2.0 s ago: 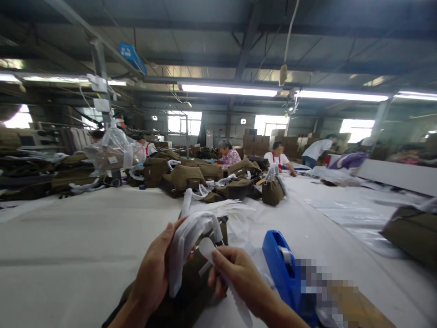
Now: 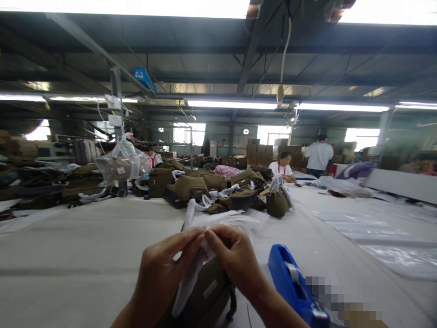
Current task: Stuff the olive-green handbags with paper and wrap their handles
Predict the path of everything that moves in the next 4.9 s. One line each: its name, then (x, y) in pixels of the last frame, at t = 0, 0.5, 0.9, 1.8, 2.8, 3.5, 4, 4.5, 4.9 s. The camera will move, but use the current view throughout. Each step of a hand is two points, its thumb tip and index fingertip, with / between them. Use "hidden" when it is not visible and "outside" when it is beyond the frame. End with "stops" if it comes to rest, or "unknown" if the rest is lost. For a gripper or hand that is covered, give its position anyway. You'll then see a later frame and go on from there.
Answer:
olive-green handbag with leopard charm: (201, 292) (201, 291) (201, 292) (199, 286) (209, 271) stops
left hand: (199, 241)/(204, 234) (196, 237)/(200, 229) (196, 237)/(201, 233) (197, 230)/(195, 219) (220, 297)/(227, 281) (244, 316)/(233, 289) (238, 303)/(229, 282) (234, 300)/(228, 279) (231, 298)/(228, 280)
right hand: (204, 233)/(199, 241) (204, 233)/(201, 246) (205, 235)/(200, 242) (245, 247)/(238, 238) (268, 306)/(262, 299) outside/(244, 308) (276, 311)/(267, 291) (261, 303)/(251, 299) (258, 303)/(251, 302)

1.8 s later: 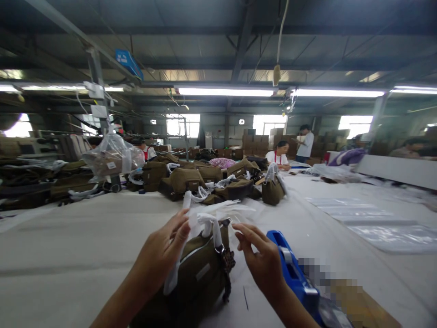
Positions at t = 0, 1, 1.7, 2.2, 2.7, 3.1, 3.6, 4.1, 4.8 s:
olive-green handbag with leopard charm: (191, 278) (200, 264) stops
left hand: (189, 223)/(187, 211) (215, 285)/(222, 270) (239, 300)/(228, 275) (232, 289)/(225, 269) (229, 286)/(223, 267) (226, 285)/(223, 267) (226, 287)/(231, 273) outside (224, 289)/(228, 279)
right hand: (239, 236)/(232, 227) (262, 289)/(257, 283) (239, 315)/(239, 293) (270, 291)/(261, 274) (256, 285)/(247, 282) (253, 285)/(246, 285) outside/(252, 327) (286, 303)/(281, 308) (261, 288)/(257, 285)

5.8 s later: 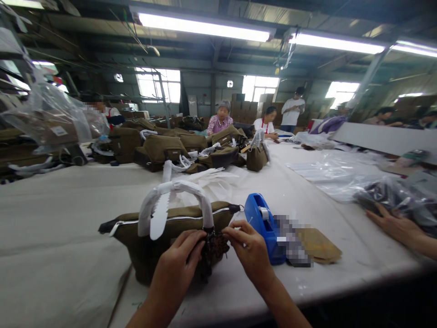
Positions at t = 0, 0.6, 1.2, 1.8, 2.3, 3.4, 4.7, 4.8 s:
white tissue paper sheet: (236, 233) (236, 233) (236, 233) (236, 233) (236, 233) (236, 233) (238, 227) (241, 225)
left hand: (201, 244)/(207, 235) (193, 243)/(199, 238) (210, 241)/(209, 240) (216, 250)/(218, 239) (214, 252)/(220, 240) (211, 260)/(206, 244) (199, 245)/(199, 239) (199, 243)/(199, 238)
right hand: (227, 235)/(221, 234) (231, 238)/(226, 235) (234, 249)/(232, 245) (225, 247)/(225, 242) (220, 250)/(220, 249) (221, 257)/(221, 245) (239, 204)/(237, 203) (247, 203)/(245, 201)

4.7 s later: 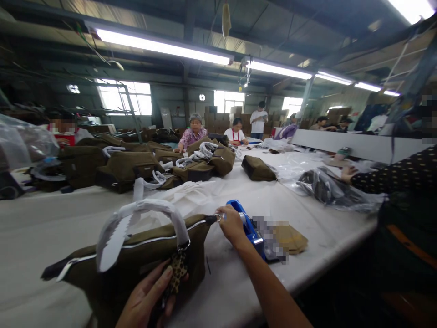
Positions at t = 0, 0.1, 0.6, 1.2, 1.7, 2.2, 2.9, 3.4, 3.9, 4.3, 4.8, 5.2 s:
olive-green handbag with leopard charm: (133, 269) (132, 269) (129, 276) (129, 282) stops
white tissue paper sheet: (218, 239) (221, 236) (244, 276) (208, 315) (198, 318) (177, 319) (190, 313) (188, 311) (181, 315) (188, 316) (191, 312) (183, 312)
left hand: (174, 269)/(176, 263) (174, 267)/(176, 261) (175, 266)/(183, 265) (184, 277)/(189, 266) (178, 283)/(175, 266) (184, 291)/(182, 281) (181, 295)/(179, 281) (183, 291)/(182, 280) (156, 303)/(159, 294) (181, 290)/(189, 281) (181, 283)/(189, 286) (183, 287)/(189, 296)
right hand: (218, 215)/(216, 214) (224, 213)/(222, 211) (251, 232)/(255, 221) (207, 274)/(206, 272) (188, 269)/(193, 287) (195, 265)/(192, 285) (204, 272)/(194, 286) (200, 265)/(189, 275) (187, 271)/(181, 263) (186, 273)/(181, 264) (216, 257)/(204, 260) (190, 284)/(195, 280)

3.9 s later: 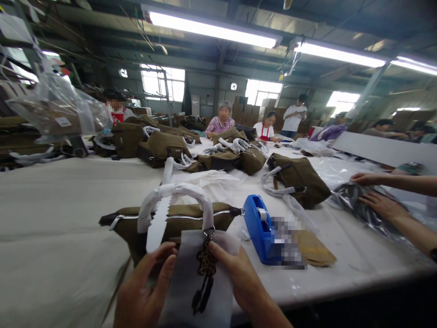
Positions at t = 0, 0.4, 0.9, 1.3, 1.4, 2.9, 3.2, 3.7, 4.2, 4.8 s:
white tissue paper sheet: (201, 278) (206, 281) (208, 279) (201, 277) (201, 277) (193, 277) (196, 276) (196, 270) stops
piece of clear tape: hidden hidden hidden hidden hidden hidden hidden hidden (279, 239) (278, 262)
left hand: (183, 261)/(184, 255) (204, 258)/(208, 253) (203, 252)/(208, 258) (204, 256)/(206, 266) (200, 257)/(206, 262) (194, 258)/(202, 249) (202, 257)/(202, 249) (202, 252)/(200, 246) stops
right hand: (210, 244)/(204, 236) (210, 245)/(204, 237) (237, 241)/(224, 240) (211, 256)/(213, 254) (208, 255)/(212, 256) (205, 244)/(206, 260) (204, 247)/(205, 264) (273, 226)/(273, 233) (287, 231)/(284, 232) (278, 263)/(278, 267)

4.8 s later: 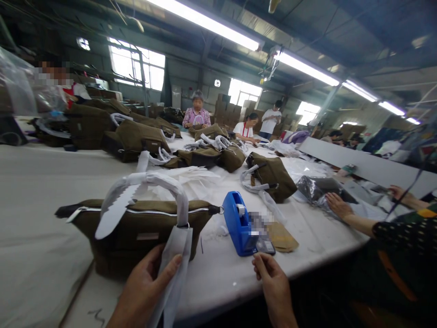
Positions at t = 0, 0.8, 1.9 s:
piece of clear tape: (253, 253) (180, 242) hidden
right hand: (254, 255)/(253, 258) (185, 239)/(190, 247) (183, 278)/(179, 267)

